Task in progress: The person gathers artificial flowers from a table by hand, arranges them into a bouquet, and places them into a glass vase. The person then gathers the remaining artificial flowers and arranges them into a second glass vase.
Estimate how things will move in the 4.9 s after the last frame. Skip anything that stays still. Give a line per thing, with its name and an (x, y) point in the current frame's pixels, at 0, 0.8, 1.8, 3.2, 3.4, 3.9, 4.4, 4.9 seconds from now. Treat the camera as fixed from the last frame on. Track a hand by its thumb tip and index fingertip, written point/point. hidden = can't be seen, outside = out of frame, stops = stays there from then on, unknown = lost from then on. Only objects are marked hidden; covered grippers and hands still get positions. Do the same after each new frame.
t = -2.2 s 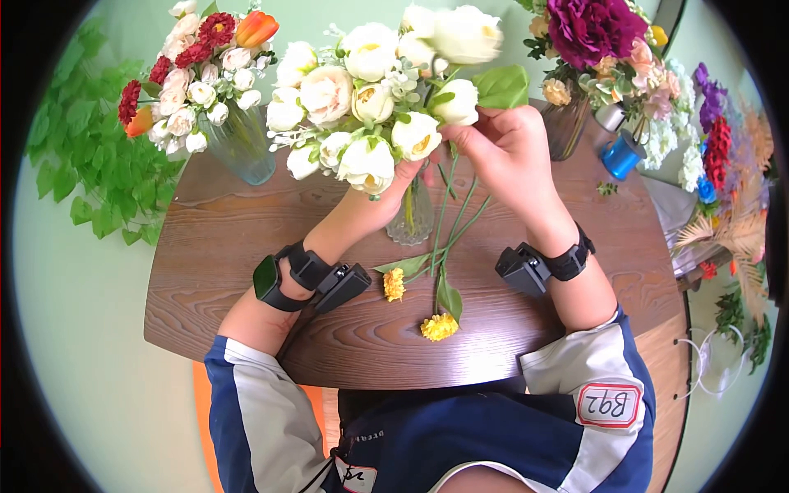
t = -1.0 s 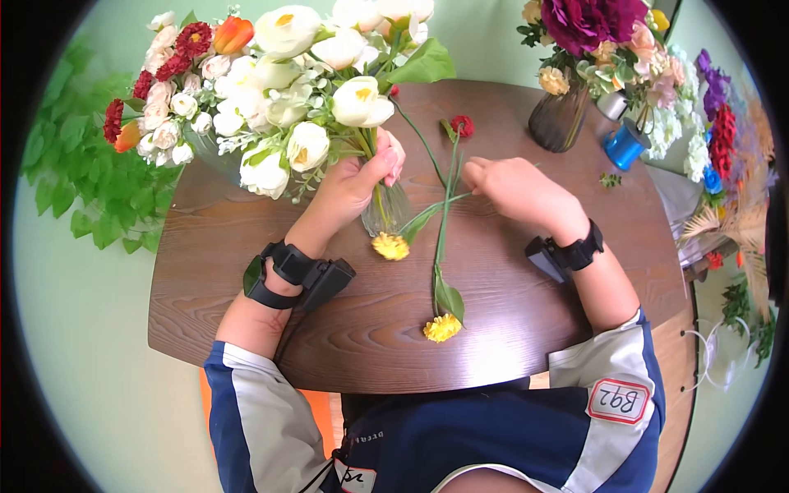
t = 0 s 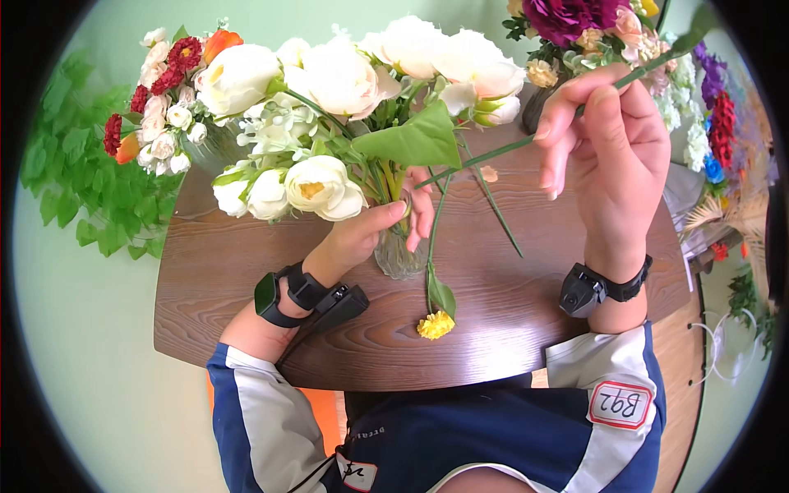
white rose bouquet: (351, 123) (330, 121) (338, 125) (306, 102) (339, 126) (385, 163) (390, 162) (381, 155)
small clear glass vase: (399, 250) (396, 252) (396, 253) (370, 232) (395, 251) (408, 260) (419, 267) (429, 273)
orange-yellow flower stem: (579, 111) (406, 69) (491, 99) (397, 88) (484, 82) (549, 82) (512, 15) (559, 70)
yellow flower stem: (430, 253) (430, 253) (430, 253) (644, 86) (719, 147) (673, 126) (565, 38) (491, 62)
left hand: (403, 202)/(427, 185) (402, 203)/(413, 200) (414, 202)/(424, 194) (404, 182)/(384, 183) (430, 195)/(410, 194) (458, 233)/(450, 210) (443, 243)/(440, 217) (420, 247)/(427, 211)
right hand: (607, 90)/(560, 86) (397, 167)/(403, 170) (412, 174)/(410, 165) (647, 90)/(635, 70) (751, 157)/(728, 122) (612, 137)/(578, 104) (520, 68)/(495, 47) (466, 145)/(452, 126)

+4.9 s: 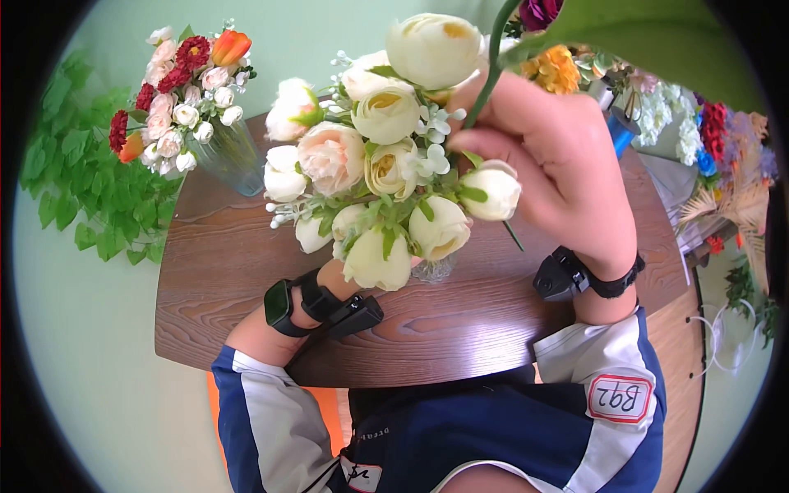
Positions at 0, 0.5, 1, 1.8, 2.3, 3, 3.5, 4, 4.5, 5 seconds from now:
white rose bouquet: (385, 154) (381, 146) (385, 150) (275, 124) (282, 128) (313, 147) (318, 140) (317, 142) (322, 138) (320, 144)
small clear glass vase: (433, 267) (429, 267) (430, 268) (364, 207) (368, 209) (400, 233) stops
orange-yellow flower stem: (552, 70) (538, 69) (541, 59) (360, 42) (382, 47) (467, 63) (467, 47) (478, 44) stops
yellow flower stem: (496, 62) (498, 174) (503, 122) (274, 75) (279, 85) (351, 96) (378, 89) (366, 88) (397, 76) (372, 79)
red flower stem with leaf: (513, 234) (513, 234) (513, 234) (513, 234) (478, 147) (580, 107) (477, 46) (334, 71) (450, 59) (425, 68)
left hand: (424, 243)/(430, 208) (425, 229)/(431, 197) (427, 223)/(426, 222) (352, 139)/(357, 152) (349, 147)/(365, 155) (384, 175)/(411, 181) (386, 175)/(415, 183) (385, 174)/(418, 179) (387, 177)/(416, 181) (391, 186)/(413, 179)
right hand: (475, 135)/(463, 118) (475, 203)/(464, 191) (483, 183)/(483, 177) (505, 172)/(498, 168) (474, 157)/(488, 162) (545, 117)/(542, 103) (485, 65)/(485, 67) (392, 132)/(420, 135) (403, 161)/(416, 165) (398, 164)/(402, 160)

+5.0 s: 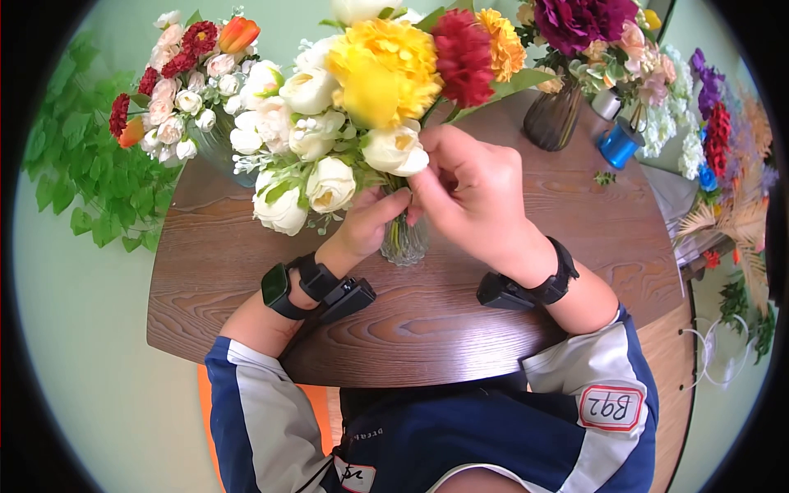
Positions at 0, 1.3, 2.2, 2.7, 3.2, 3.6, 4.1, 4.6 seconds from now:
white rose bouquet: (327, 138) (328, 66) (401, 59) (413, 68) (414, 68) (422, 71) (420, 64) (410, 69)
orange-yellow flower stem: (497, 49) (445, 98) (409, 114) (355, 105) (370, 118) (378, 116) (376, 117) (365, 123)
yellow flower stem: (385, 74) (269, 107) (272, 62) (262, 59) (279, 54) stops
red flower stem with leaf: (459, 68) (339, 119) (300, 109) (272, 104) (286, 107) (293, 103) (286, 108) (278, 108)
red flower stem: hidden hidden (510, 46) (462, 29) (466, 25) (456, 21) outside (465, 39)
left hand: (398, 185)/(420, 179) (415, 185)/(402, 197) (417, 183)/(414, 152) (406, 169)/(434, 162) (410, 173)/(428, 177) (416, 175)/(428, 184) (417, 174)/(423, 192) (415, 174)/(429, 188)
right hand: (408, 164)/(413, 160) (448, 161)/(455, 161) (471, 116)/(465, 98) (440, 158)/(424, 156) (455, 150)/(438, 147) (461, 146)/(448, 137) (460, 137)/(448, 111) (434, 183)/(436, 157)

